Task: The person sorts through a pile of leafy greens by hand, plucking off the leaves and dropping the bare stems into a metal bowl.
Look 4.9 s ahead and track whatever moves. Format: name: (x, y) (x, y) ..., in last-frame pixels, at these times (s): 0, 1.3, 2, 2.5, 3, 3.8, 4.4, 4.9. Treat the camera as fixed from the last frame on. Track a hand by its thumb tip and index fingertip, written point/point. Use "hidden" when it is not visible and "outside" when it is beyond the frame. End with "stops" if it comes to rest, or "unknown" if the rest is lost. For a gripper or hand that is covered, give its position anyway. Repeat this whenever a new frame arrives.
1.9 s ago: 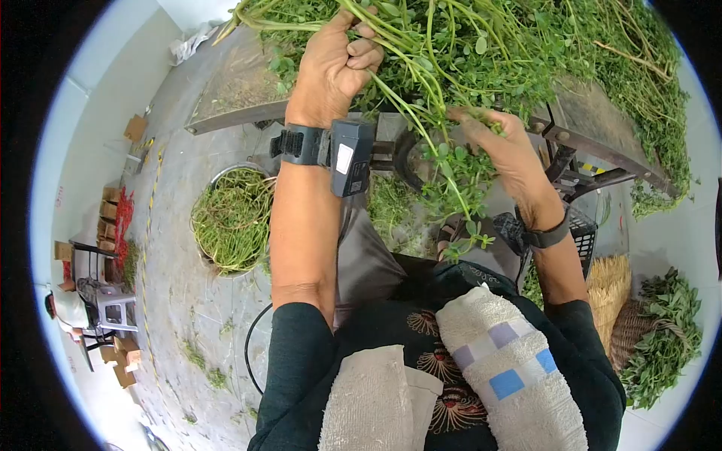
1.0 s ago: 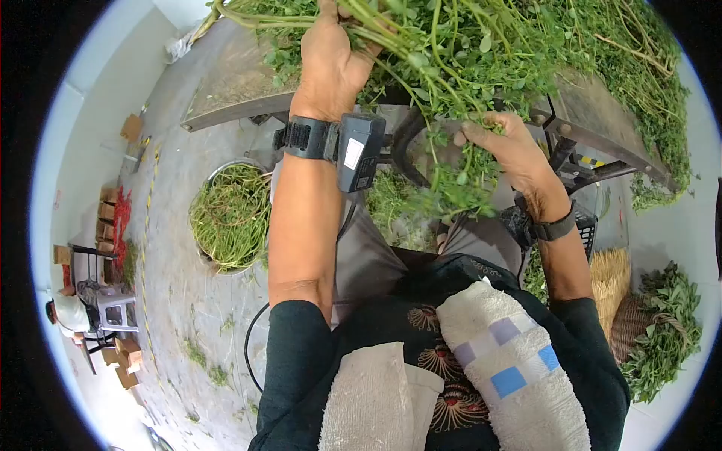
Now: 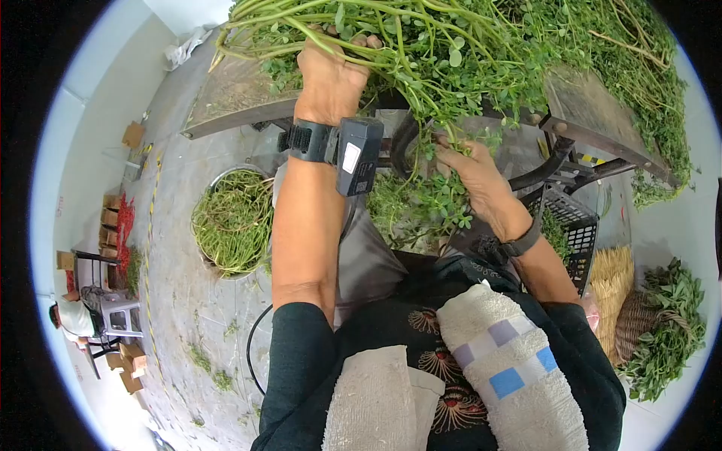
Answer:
large bunch of long-stemmed greens: (406, 39) (383, 38) (373, 43) (384, 37) (388, 43) (355, 50) (320, 49) (315, 48)
handful of leafy sprigs: (446, 192) (466, 192) (420, 190) (423, 196) (572, 202) hidden hidden hidden
left hand: (311, 26)/(334, 21) (300, 35)/(313, 28) (289, 40)/(304, 33) (304, 53)/(307, 46) (308, 68)/(292, 38) (245, 47)/(255, 42) (227, 78)/(213, 75) (226, 54)/(230, 50)
right hand: (437, 149)/(432, 152) (458, 134)/(450, 128) (403, 155)/(401, 146) (410, 162)/(404, 159) (585, 172)/(581, 156) (589, 181)/(592, 165) (400, 36)/(388, 26) (398, 41)/(390, 32)

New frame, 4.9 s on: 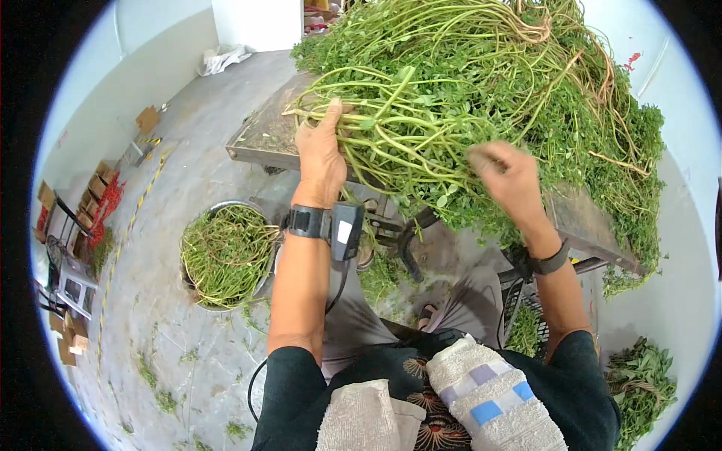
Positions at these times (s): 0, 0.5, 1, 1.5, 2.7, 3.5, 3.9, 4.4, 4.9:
large bunch of long-stemmed greens: (412, 138) (416, 138) (416, 167) stops
small bunch of bare green stems: hidden hidden (408, 79) (400, 81) (375, 60) (398, 81) (386, 70) (402, 78) (370, 65)
left hand: (335, 103)/(333, 99) (336, 103)/(332, 93) (388, 84)/(388, 60) (390, 88)/(385, 86) (373, 75)/(369, 78) (399, 90)/(383, 90) (390, 79)/(379, 91) (406, 92)/(401, 95) (371, 74)/(374, 83)
right hand: (478, 159)/(473, 149) (446, 87)/(443, 83) (440, 76)/(440, 71) (445, 79)/(446, 76) (456, 60)/(462, 60) (428, 84)/(440, 82) (442, 49)/(446, 53) (426, 54)/(439, 64) (426, 85)/(435, 91)

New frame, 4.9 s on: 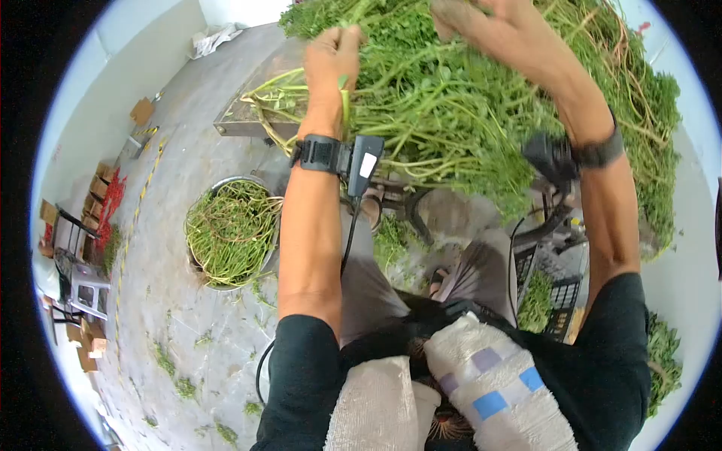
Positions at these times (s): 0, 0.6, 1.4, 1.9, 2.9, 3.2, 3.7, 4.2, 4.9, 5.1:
small bunch of bare green stems: (355, 17) (338, 21) (368, 38) (381, 39) (365, 19) (373, 20) (399, 20) (358, 22) (353, 20) (377, 28)
handful of leafy sprigs: hidden hidden (429, 49) (430, 58) (429, 51) (430, 50) (488, 31) (447, 60) (428, 18) (425, 22)
left hand: (357, 27)/(362, 37) (355, 24)/(358, 48) (381, 47)/(379, 48) (385, 46)/(379, 46) (370, 25)/(375, 34) (379, 26)/(378, 35) (401, 31)/(398, 43) (393, 25)/(380, 40) (378, 19)/(377, 21) (394, 31)/(395, 33)
right hand: (416, 25)/(430, 35) (398, 67)/(383, 54) (387, 27)/(402, 17) (401, 37)/(404, 22) (396, 29)/(401, 4) (402, 31)/(408, 13) outside/(490, 3) (438, 28)/(457, 39) outside outside

